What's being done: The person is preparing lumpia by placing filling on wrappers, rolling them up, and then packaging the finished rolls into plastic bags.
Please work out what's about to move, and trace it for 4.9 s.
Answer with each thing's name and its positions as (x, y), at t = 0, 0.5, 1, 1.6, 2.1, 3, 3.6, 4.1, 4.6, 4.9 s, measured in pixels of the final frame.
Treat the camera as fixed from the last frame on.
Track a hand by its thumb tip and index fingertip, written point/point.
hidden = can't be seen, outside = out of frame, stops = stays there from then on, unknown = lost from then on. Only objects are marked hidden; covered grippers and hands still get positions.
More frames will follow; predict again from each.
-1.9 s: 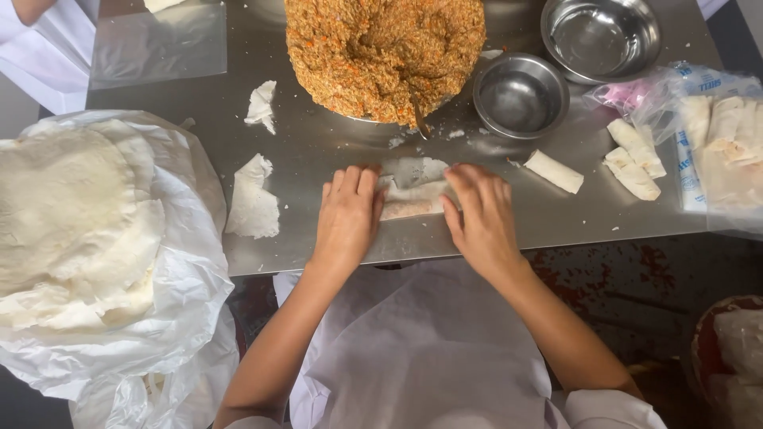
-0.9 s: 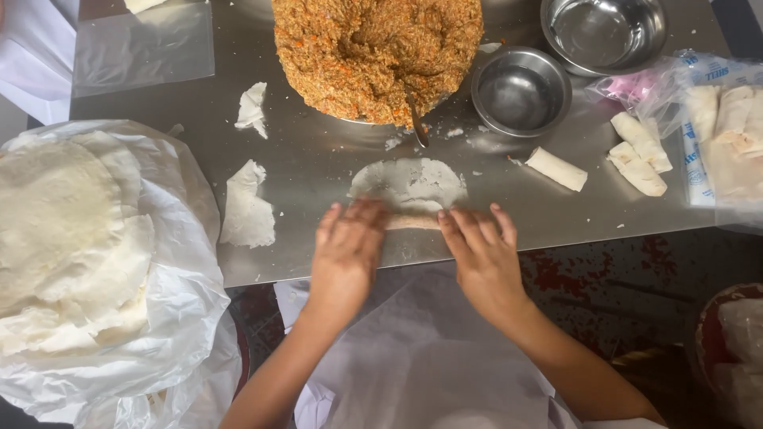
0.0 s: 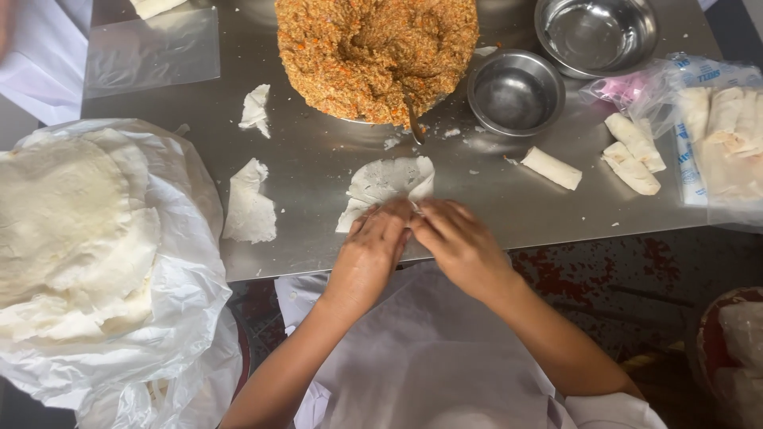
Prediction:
white lumpia wrapper / roll: (391, 195) (406, 193) (415, 194) (413, 193) (415, 215) (414, 201) (411, 184) (422, 227) hidden hidden
white lumpia wrapper / roll: hidden hidden hidden hidden hidden hidden hidden hidden (10, 249) (26, 241)
left hand: (411, 228)/(406, 216) (396, 226)/(401, 216) (397, 224)/(409, 209) (429, 230)/(411, 215) (402, 231)/(409, 232) (396, 201)/(402, 202) (393, 185)/(399, 189) (413, 238)/(415, 211) (146, 254)/(135, 246) (68, 245)/(75, 229)
right hand: (419, 223)/(404, 219) (420, 219)/(409, 203) (454, 148)/(455, 128) (434, 198)/(424, 165) (433, 223)/(418, 220) (425, 194)/(420, 194) (428, 183)/(418, 180) (429, 217)/(413, 195) (545, 179)/(567, 148) (568, 161)/(576, 142)

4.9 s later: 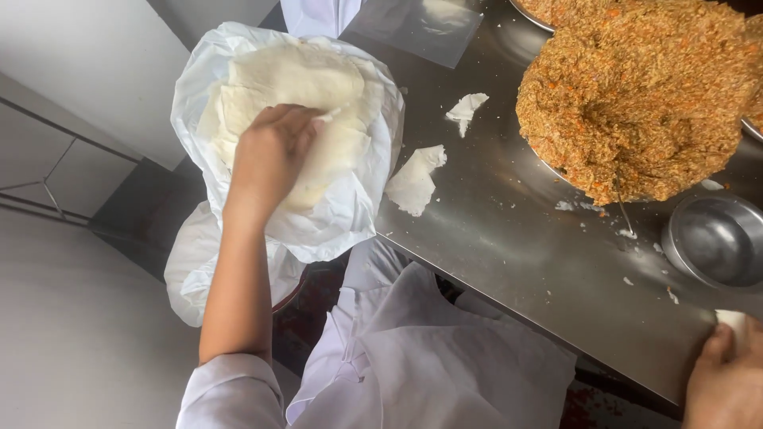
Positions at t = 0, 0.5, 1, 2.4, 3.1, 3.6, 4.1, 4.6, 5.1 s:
white lumpia wrapper / roll: (304, 107) (290, 44) (568, 263) (541, 258) (540, 262) (546, 259) (551, 261) (556, 266) (570, 250)
metal fork: (625, 212) (625, 212) (625, 212) hidden (715, 93) (677, 301) (670, 292) (621, 161) (629, 178)
left hand: (317, 125)/(322, 117) (254, 79)/(284, 61) (551, 241)/(563, 215) (504, 303)/(502, 304) (495, 306)/(516, 305) (503, 308)/(501, 308) (506, 306)/(505, 308) (510, 293)/(514, 303) (544, 284)/(551, 276)
right hand: (725, 330)/(747, 319) (689, 332)/(698, 317) (595, 263)/(593, 263) (595, 201)/(611, 186) (679, 93)/(659, 98) (656, 292)/(638, 292) (654, 277)/(632, 277) (641, 179)/(637, 158) (542, 299)/(550, 283)

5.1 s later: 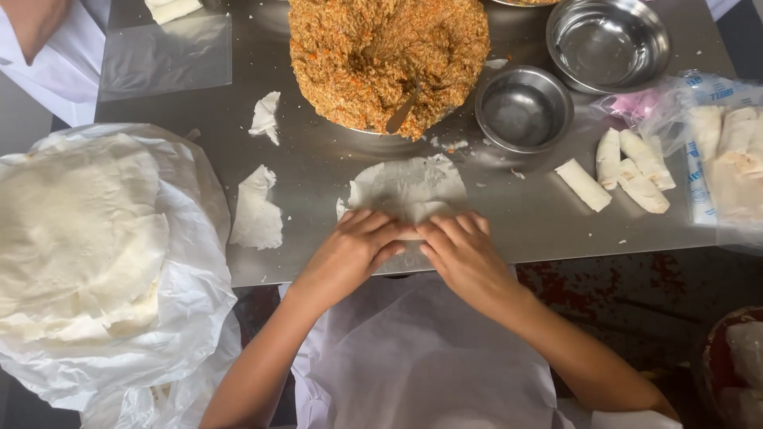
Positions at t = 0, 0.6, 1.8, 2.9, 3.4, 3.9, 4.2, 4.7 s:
white lumpia wrapper / roll: (405, 203) (407, 205) (393, 211) (417, 214) (419, 211) (426, 210) (430, 219) (427, 219)
torn white wrapper scrap: hidden hidden hidden hidden hidden (427, 180) (484, 146) (513, 162)
left hand: (405, 244)/(407, 233) (407, 230)/(422, 211) (381, 235)/(386, 226) (411, 233)/(411, 206) (409, 227)/(412, 206) (412, 225)/(410, 203) (405, 227)/(410, 205) (406, 232)/(412, 208)
right hand: (422, 250)/(420, 233) (458, 224)/(444, 215) (434, 236)/(419, 230) (435, 209)/(422, 206) (446, 188)/(425, 189) (452, 168)/(437, 166) (527, 140)/(514, 125) (543, 190)/(515, 171)

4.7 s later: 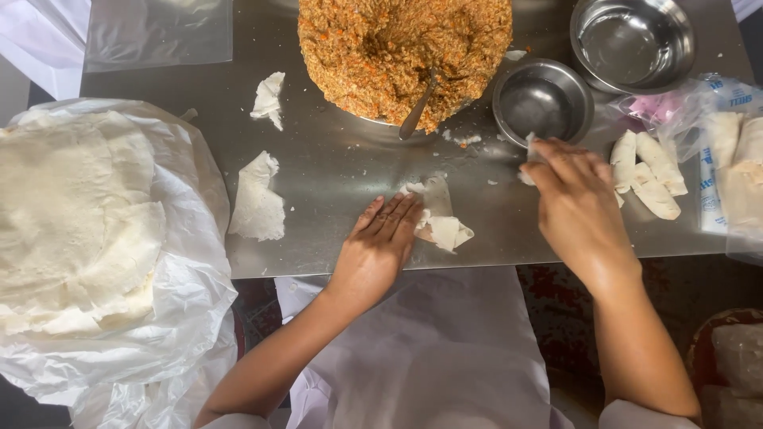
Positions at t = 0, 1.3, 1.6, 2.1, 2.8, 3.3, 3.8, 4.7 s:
white lumpia wrapper / roll: (436, 216) (435, 220) (422, 218) (421, 217) (415, 205) (419, 199) (420, 200) (423, 181)
left hand: (413, 228)/(421, 204) (420, 237)/(420, 206) (414, 231)/(411, 231) (402, 225)/(413, 223) (408, 219)/(412, 215) (412, 225)/(407, 225) (405, 216)/(411, 205) (412, 188)/(408, 193)
right hand: (557, 192)/(529, 170) (484, 258)/(474, 237) (447, 241)/(433, 229) (442, 224)/(425, 214) (435, 222)/(422, 213) (433, 223)/(421, 206) (441, 211)/(432, 208) (436, 192)/(435, 185)

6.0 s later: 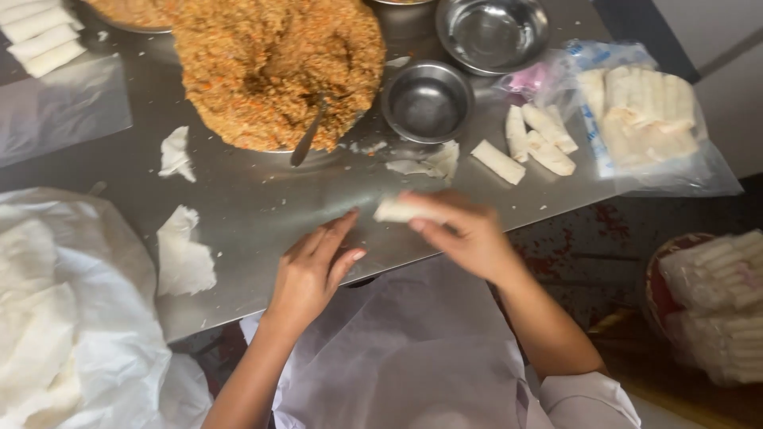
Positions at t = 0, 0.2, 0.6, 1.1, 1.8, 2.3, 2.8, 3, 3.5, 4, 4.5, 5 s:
white lumpia wrapper / roll: (403, 211) (531, 120) (538, 127) stops
round white lumpia wrapper: hidden hidden hidden outside outside (289, 263) (299, 248) (308, 246) (312, 251) (306, 253) stops
torn white wrapper scrap: (429, 163) (429, 163) (434, 152) (400, 159) (305, 196) stops
left hand: (361, 249)/(356, 217) (356, 244)/(350, 209) (359, 243)/(359, 218) (276, 281)/(276, 254) outside (239, 256)/(229, 237) (321, 314)/(319, 269) (299, 304)/(309, 280) (306, 292)/(320, 281) (312, 301)/(319, 290) stops
right hand: (418, 220)/(408, 195) (528, 137)/(540, 113) (412, 190)/(403, 172) (422, 172)/(413, 164) (407, 184)/(398, 175) (348, 222)/(328, 203) (392, 202)/(379, 180) (345, 294)/(312, 286) (391, 166)/(409, 141) (298, 249)/(279, 195) (284, 275)/(255, 228) (284, 271)/(255, 230)

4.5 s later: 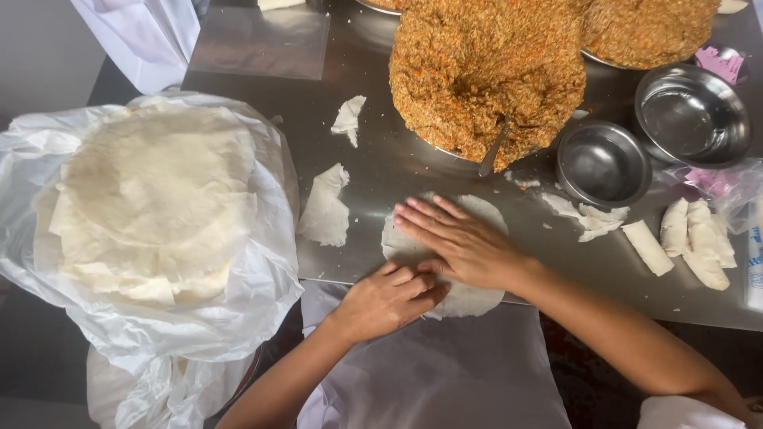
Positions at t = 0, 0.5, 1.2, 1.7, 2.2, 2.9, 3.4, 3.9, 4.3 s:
round white lumpia wrapper: (445, 253) (445, 254) (448, 252) (445, 253) (448, 251) (449, 251) (451, 247) (456, 238) (456, 235)
metal fork: (494, 149) (494, 149) (494, 149) (598, 100) (620, 139) (546, 249) (529, 162) (485, 165) (485, 165)
left hand: (432, 297)/(443, 292) (433, 300)/(441, 291) (435, 299)/(438, 293) (427, 293)/(439, 290) (422, 286)/(446, 286) (434, 298)/(423, 301) (430, 278)/(431, 288) (458, 279)/(467, 269) (460, 269)/(471, 259)
right hand: (417, 262)/(401, 208) (421, 259)/(402, 210) (483, 223)/(479, 195) (583, 91)/(579, 100) (635, 125)/(617, 132) (551, 231)/(538, 241) (544, 164)/(526, 148) (475, 284)/(464, 269) (502, 273)/(497, 253)

